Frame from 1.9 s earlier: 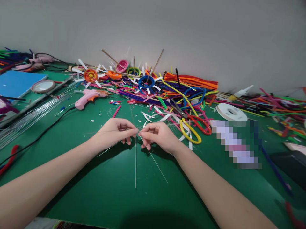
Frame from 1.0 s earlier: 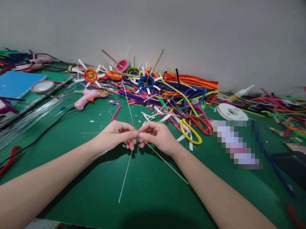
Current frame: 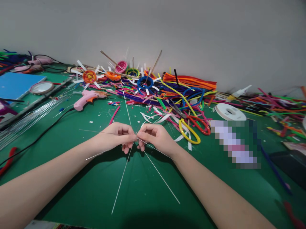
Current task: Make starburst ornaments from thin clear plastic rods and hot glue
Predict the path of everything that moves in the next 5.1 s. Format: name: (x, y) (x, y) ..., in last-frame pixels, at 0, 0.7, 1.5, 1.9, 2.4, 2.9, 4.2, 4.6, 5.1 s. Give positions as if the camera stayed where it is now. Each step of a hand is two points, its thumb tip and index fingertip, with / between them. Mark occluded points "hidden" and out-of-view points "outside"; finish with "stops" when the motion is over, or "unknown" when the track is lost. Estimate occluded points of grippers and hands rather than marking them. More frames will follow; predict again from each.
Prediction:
clear plastic rod starburst: (135, 139) (138, 150) (138, 146) (132, 130) (127, 122) (129, 120) (127, 121) (132, 124) (132, 126)
left hand: (140, 137)/(133, 143) (141, 151)/(135, 154) (142, 147)/(134, 150) (136, 128)/(130, 135) (131, 119)/(126, 126) (130, 118)/(128, 124) (130, 120)/(128, 125) (134, 122)/(127, 132) (136, 125)/(131, 132)
right hand: (136, 134)/(140, 138) (140, 140)/(140, 139) (137, 133)/(139, 135) (140, 127)/(139, 126) (143, 125)/(137, 134) (143, 127)/(136, 136) (134, 142)/(133, 148) (132, 141)/(135, 149) (132, 139)/(139, 151)

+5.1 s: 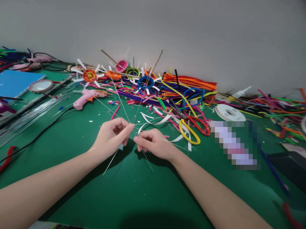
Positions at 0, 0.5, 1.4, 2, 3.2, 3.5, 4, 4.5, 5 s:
clear plastic rod starburst: (132, 126) (138, 127) (137, 128) (136, 128) (146, 119) (141, 127) (141, 127) (139, 127) (136, 128)
left hand: (136, 125)/(131, 132) (139, 126)/(138, 130) (139, 125)/(137, 131) (138, 125)/(136, 132) (138, 130)/(143, 120) (136, 123)/(137, 123) (136, 123)/(134, 130) (132, 120)/(132, 127) (130, 120)/(130, 126)
right hand: (132, 139)/(139, 152) (139, 126)/(140, 136) (138, 129)/(138, 136) (136, 129)/(138, 134) (147, 118)/(144, 123) (139, 126)/(139, 132) (141, 124)/(140, 131) (140, 127)/(134, 131) (136, 129)/(135, 135)

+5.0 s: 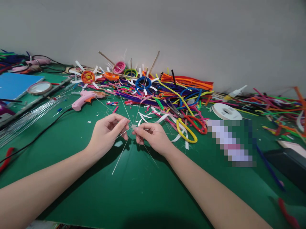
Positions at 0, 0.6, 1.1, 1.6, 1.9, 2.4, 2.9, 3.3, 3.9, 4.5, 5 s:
clear plastic rod starburst: (133, 128) (134, 128) (133, 130) (136, 128) (136, 128) (134, 134) (136, 133) (134, 135) stops
left hand: (128, 119)/(127, 125) (136, 126)/(132, 133) (135, 127)/(129, 138) (130, 119)/(135, 134) (133, 124)/(133, 132) (137, 135)/(133, 141) (136, 131)/(136, 140) (135, 138)/(133, 142) (135, 138)/(135, 141) (135, 137)/(134, 142) (133, 140)/(134, 142)
right hand: (133, 128)/(133, 135) (134, 129)/(134, 135) (134, 131)/(134, 138) (137, 128)/(139, 135) (138, 128)/(140, 135) (133, 134)/(138, 142) (137, 129)/(140, 139) (135, 133)/(141, 144) (136, 130)/(141, 142) (135, 132)/(140, 145) (134, 132)/(141, 145)

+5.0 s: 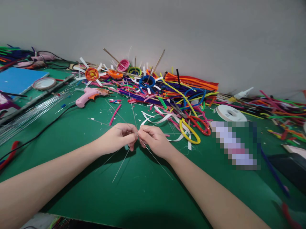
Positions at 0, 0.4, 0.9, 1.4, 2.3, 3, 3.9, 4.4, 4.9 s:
clear plastic rod starburst: (137, 134) (137, 134) (139, 132) (138, 130) (138, 127) (143, 114) (141, 116) (139, 125) (142, 135)
left hand: (136, 138)/(138, 141) (136, 137)/(138, 141) (136, 134)/(139, 139) (139, 127)/(136, 138) (138, 124)/(134, 136) (131, 112)/(137, 112) (130, 117)/(140, 122) (139, 125)/(139, 129) (141, 137)/(140, 138)
right hand: (138, 131)/(144, 143) (137, 131)/(144, 142) (139, 130)/(144, 143) (142, 124)/(140, 140) (140, 126)/(143, 138) (145, 119)/(145, 128) (148, 129)/(145, 136) (145, 136)/(147, 138) (144, 134)/(144, 135)

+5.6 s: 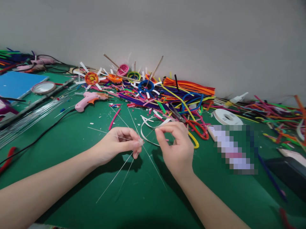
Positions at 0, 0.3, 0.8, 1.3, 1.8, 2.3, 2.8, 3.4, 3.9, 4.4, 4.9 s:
clear plastic rod starburst: (141, 142) (142, 144) (145, 145) (144, 145) (146, 145) (145, 142) (145, 144) (145, 142) (146, 144) (141, 133) (134, 128)
left hand: (141, 144)/(139, 145) (142, 145)/(140, 147) (145, 148)/(147, 149) (145, 150)/(146, 151) (144, 147)/(146, 147) (145, 146)/(145, 144) (145, 147)/(147, 146) (144, 145)/(146, 145) (144, 145)/(146, 145) (139, 133)/(141, 134) (135, 125)/(134, 130)
right hand: (159, 128)/(159, 133) (180, 116)/(179, 119) (153, 141)/(141, 134) (148, 141)/(145, 145) (152, 134)/(150, 138) (162, 129)/(158, 129) (152, 139)/(143, 138) (152, 138)/(149, 143) (151, 141)/(149, 146) (178, 131)/(173, 134) (189, 113)/(182, 117)

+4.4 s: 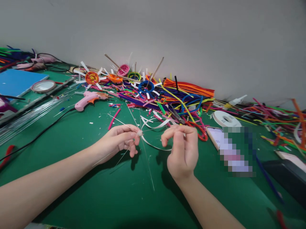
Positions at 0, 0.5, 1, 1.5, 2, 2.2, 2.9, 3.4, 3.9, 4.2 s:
clear plastic rod starburst: (140, 133) (133, 128) (137, 131) (137, 131) (138, 130) (138, 130) (136, 127) (138, 128) (134, 127) (133, 126)
scissors with red and yellow handles: (181, 122) (181, 122) (181, 122) (181, 122) (188, 121) (185, 122) (190, 117) (194, 120) (181, 129) (170, 133)
left hand: (139, 134)/(140, 134) (135, 125)/(134, 130) (137, 129)/(136, 136) (137, 130)/(136, 135) (136, 125)/(137, 133) (136, 126)/(137, 134) (134, 123)/(136, 130) (138, 124)/(139, 131) (128, 121)/(128, 125) (130, 122)/(129, 124)
right hand: (178, 132)/(172, 134) (189, 115)/(182, 118) (212, 112)/(200, 125) (205, 118)/(205, 117) (193, 126)/(191, 123) (189, 127)/(189, 127) (190, 127)/(191, 122) (181, 126)/(197, 116) (172, 134)/(185, 121) (167, 137)/(177, 125)

